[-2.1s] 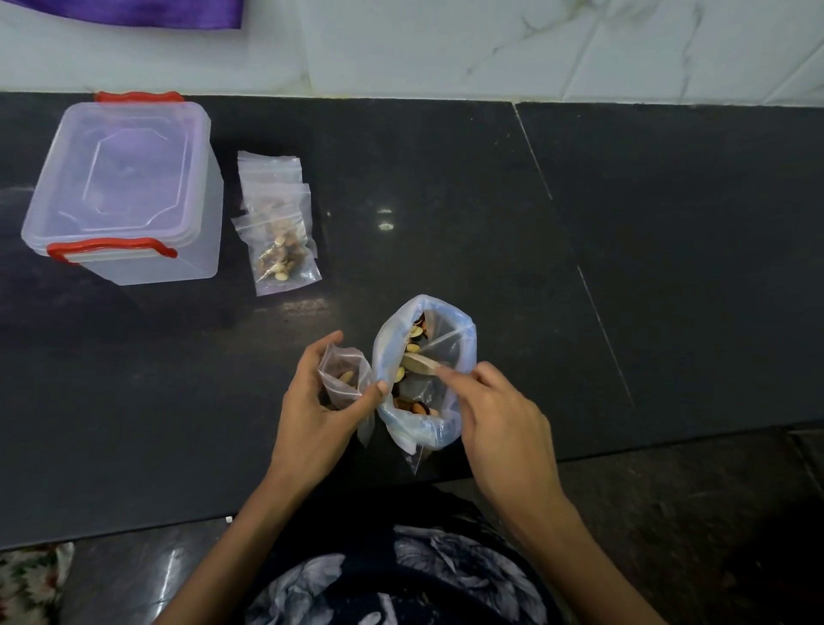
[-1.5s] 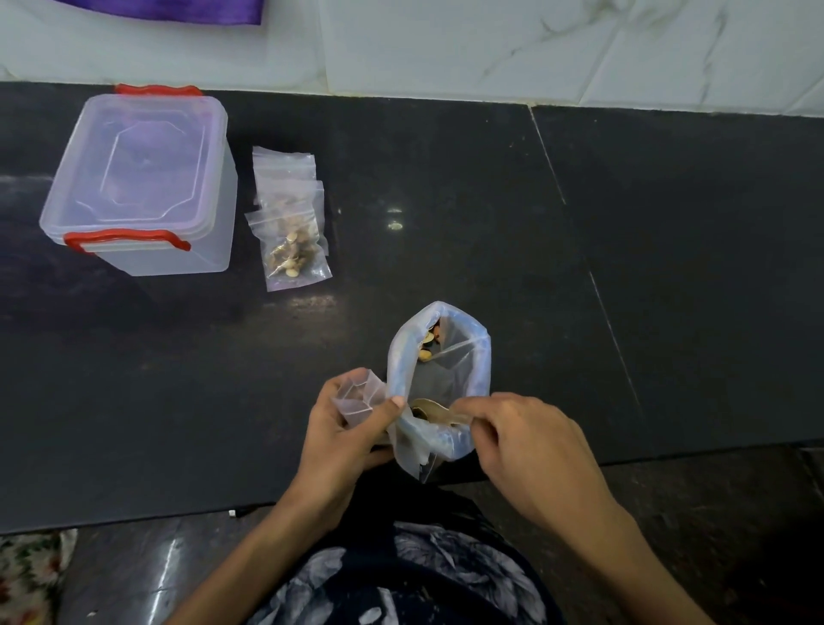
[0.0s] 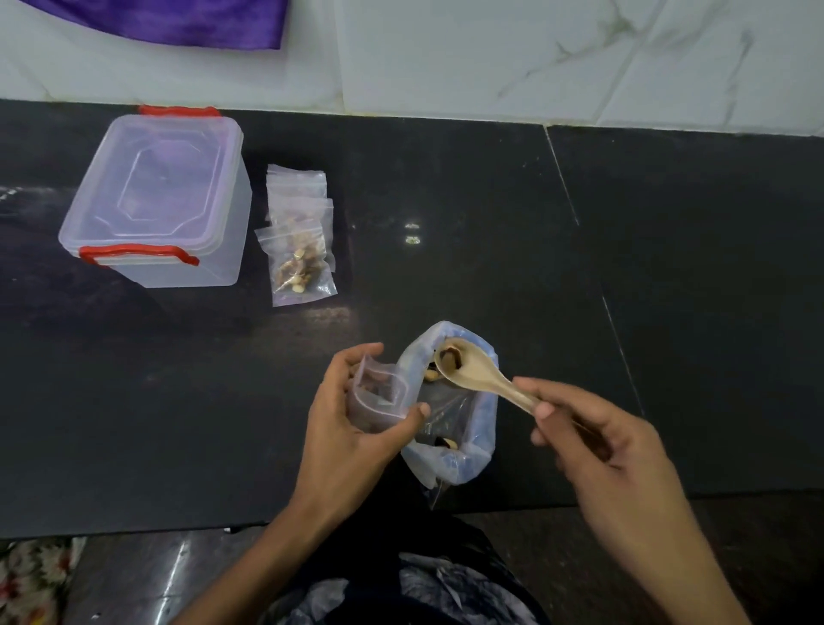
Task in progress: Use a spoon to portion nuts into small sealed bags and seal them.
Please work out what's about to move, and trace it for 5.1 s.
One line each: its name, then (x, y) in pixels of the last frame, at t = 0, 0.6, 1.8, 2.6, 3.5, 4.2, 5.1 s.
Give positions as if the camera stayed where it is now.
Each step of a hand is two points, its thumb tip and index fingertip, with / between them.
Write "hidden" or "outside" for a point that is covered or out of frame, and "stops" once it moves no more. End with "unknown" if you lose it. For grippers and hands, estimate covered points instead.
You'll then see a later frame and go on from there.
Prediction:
beige wooden spoon: (515, 396) (470, 383) (487, 407) stops
small clear zip bag of nuts: (381, 397) (389, 384) (250, 339) (236, 304) (256, 301) (242, 292) (306, 272)
left hand: (435, 412)/(390, 349) (437, 399)/(397, 335) (206, 301)/(284, 296) (215, 267)/(246, 261) (206, 242)/(246, 253) (189, 242)/(233, 277) (271, 293)/(273, 260)
right hand: (533, 400)/(508, 382) (497, 412)/(468, 372) (273, 287)/(273, 286) (245, 263)/(233, 265) (255, 235)/(237, 235) (259, 302)/(249, 288) (327, 274)/(325, 252)

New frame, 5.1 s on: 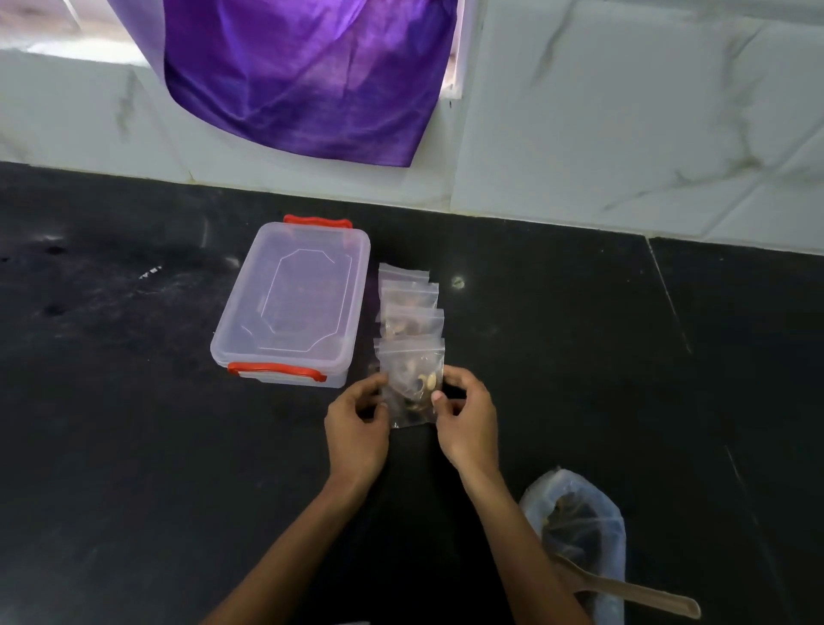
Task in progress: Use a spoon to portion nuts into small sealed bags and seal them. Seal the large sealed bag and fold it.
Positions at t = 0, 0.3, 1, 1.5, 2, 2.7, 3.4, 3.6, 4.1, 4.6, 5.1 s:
beige wooden spoon: (618, 589) (618, 589) (626, 619) outside outside outside stops
large clear zip bag with blue seal: (579, 544) (579, 544) (579, 544) (579, 544) (579, 544) (579, 544) (579, 544) (560, 574) (554, 565) (543, 570) (553, 551)
left hand: (380, 404)/(385, 370) (388, 408)/(392, 376) (460, 501)/(482, 477) (475, 549)/(492, 507) (482, 568)/(498, 526) (432, 556)/(441, 510) (411, 538)/(419, 494) (432, 538)/(444, 496) (533, 574)/(506, 542) (545, 553)/(511, 527) (526, 468)/(518, 475)
right hand: (436, 389)/(435, 365) (455, 390)/(457, 360) (622, 556)/(617, 523) (649, 583)/(626, 571) outside/(740, 609) (510, 543)/(507, 525) (569, 554)/(575, 548) (591, 573)/(583, 559) (581, 569)/(590, 548) (599, 534)/(579, 547) (578, 482)/(582, 486)

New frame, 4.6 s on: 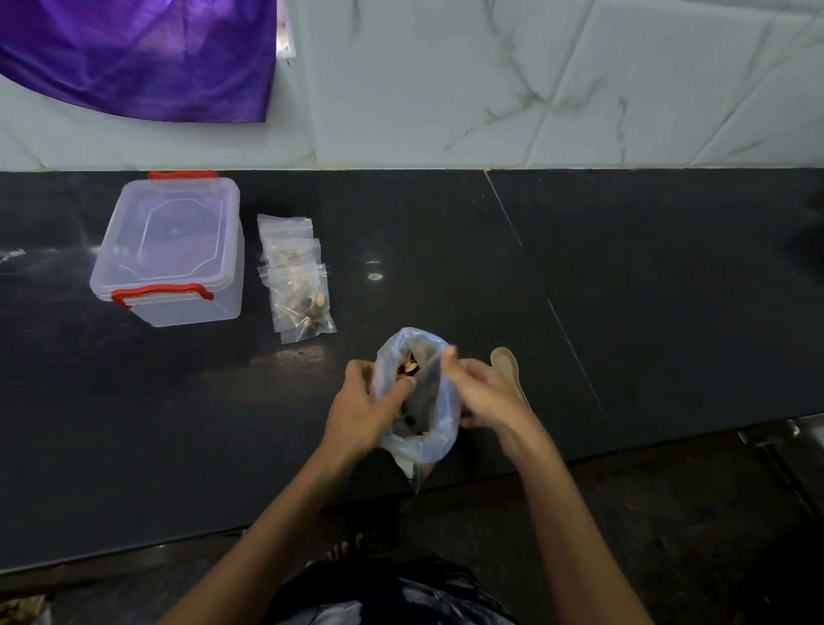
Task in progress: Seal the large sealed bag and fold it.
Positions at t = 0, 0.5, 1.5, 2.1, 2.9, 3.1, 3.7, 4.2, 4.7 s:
large clear zip bag with blue seal: (417, 398) (429, 390) (425, 372) (424, 361) (426, 360) (425, 356) (416, 367) (431, 362) (423, 373)
left hand: (409, 376)/(387, 371) (394, 330)/(388, 336) (417, 319)/(405, 319) (400, 334)/(366, 330) (409, 381)/(368, 342) (424, 379)/(379, 328) (405, 378)/(406, 372) (427, 400)/(408, 344) (411, 412)/(383, 348)
right hand: (439, 345)/(435, 368) (430, 327)/(438, 334) (434, 325)/(426, 321) (448, 346)/(456, 323) (448, 377)/(466, 331) (438, 366)/(460, 318) (459, 374)/(442, 355) (458, 362)/(448, 345) (435, 372)/(450, 343)

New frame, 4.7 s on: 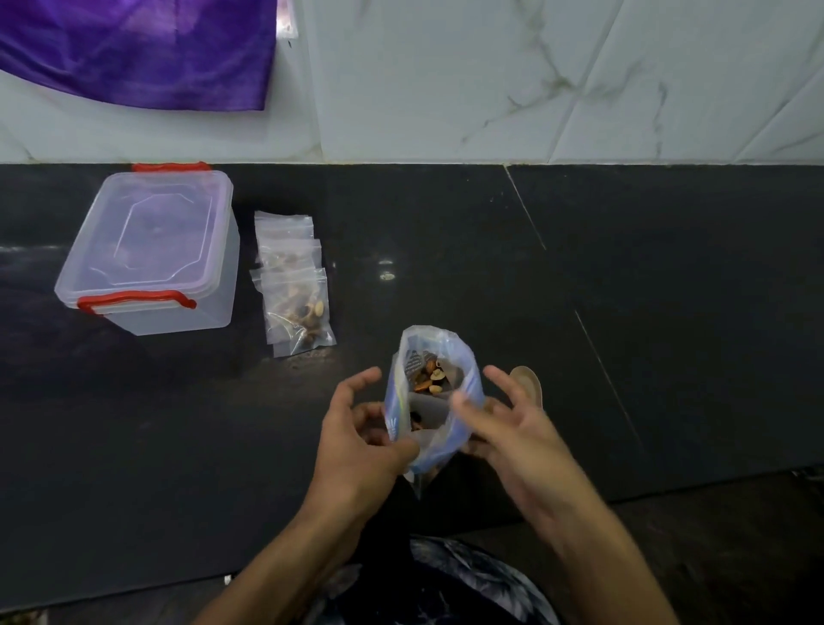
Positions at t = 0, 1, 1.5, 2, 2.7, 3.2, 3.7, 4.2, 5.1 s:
large clear zip bag with blue seal: (431, 402) (421, 391) (421, 402) (419, 399) (421, 394) (424, 388) (413, 391) (416, 391) (403, 358)
left hand: (417, 447)/(386, 369) (369, 351)/(368, 346) (389, 346)/(397, 352) (404, 334)/(391, 332) (418, 304)/(393, 312) (398, 303)/(408, 319) (397, 315)/(395, 312) (404, 318)/(400, 312) (373, 283)/(362, 319)
right hand: (446, 403)/(465, 365) (468, 378)/(468, 367) (443, 349)/(440, 356) (434, 341)/(441, 334) (424, 311)/(442, 316) (435, 318)/(428, 322) (426, 332)/(430, 323) (415, 328)/(419, 325) (436, 304)/(463, 278)

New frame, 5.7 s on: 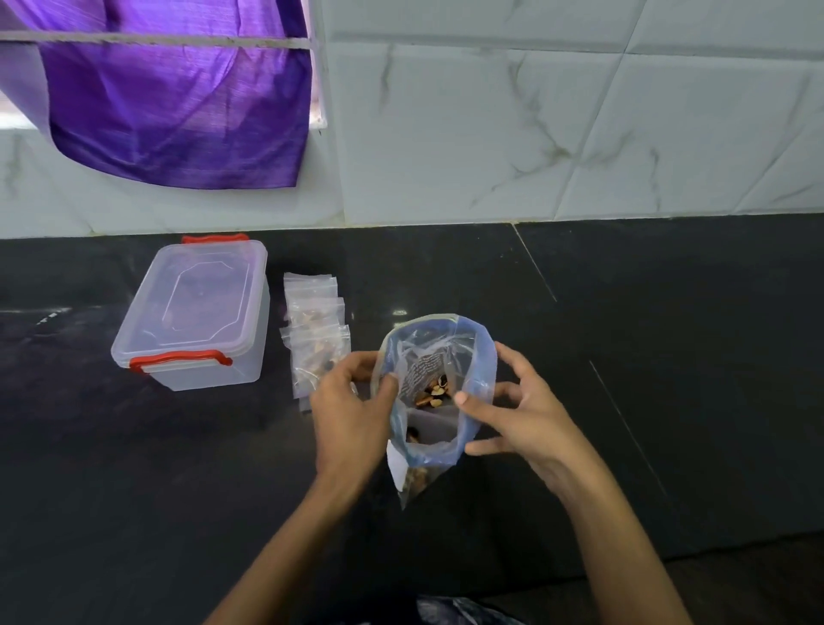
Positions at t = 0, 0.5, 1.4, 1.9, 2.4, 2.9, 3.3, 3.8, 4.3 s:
large clear zip bag with blue seal: (433, 401) (444, 392) (437, 392) (443, 409) (439, 407) (448, 415) (440, 420) (431, 419) (441, 399)
left hand: (395, 367)/(393, 357) (424, 416)/(408, 369) (424, 406)/(396, 364) (397, 373)/(396, 386) (373, 341)/(369, 379) (403, 331)/(423, 383) (440, 349)/(443, 372) (423, 325)/(414, 329) (401, 383)/(408, 372)
right hand: (454, 391)/(478, 343) (460, 408)/(464, 370) (449, 408)/(484, 372) (485, 380)/(489, 379) (490, 346)/(484, 374) (489, 335)/(474, 362) (466, 324)/(453, 365) (438, 355)/(455, 347) (461, 380)/(459, 352)

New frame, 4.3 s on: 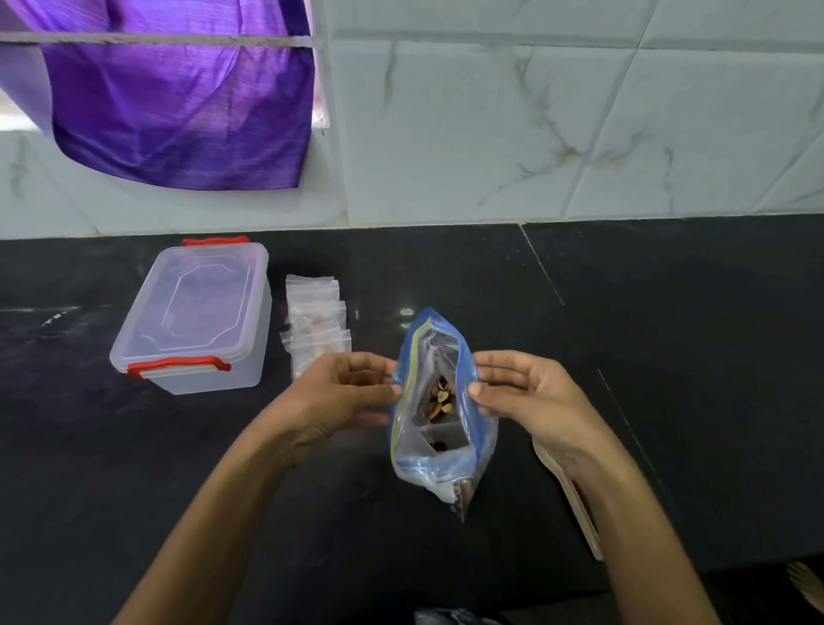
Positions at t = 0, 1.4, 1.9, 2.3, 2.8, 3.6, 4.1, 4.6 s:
large clear zip bag with blue seal: (440, 410) (427, 387) (422, 391) (423, 403) (424, 397) (429, 361) (414, 380) (429, 425)
left hand: (400, 394)/(407, 382) (398, 392)/(380, 377) (402, 410)/(386, 359) (387, 388)/(364, 349) (436, 458)/(359, 369) (383, 446)/(380, 461) (366, 440)/(371, 426) (348, 425)/(328, 415)
right hand: (461, 392)/(460, 361) (466, 393)/(484, 374) (445, 418)/(464, 381) (434, 417)/(438, 414) (449, 393)/(451, 409) (463, 322)/(470, 331) (443, 417)/(429, 331) (481, 379)/(484, 373)

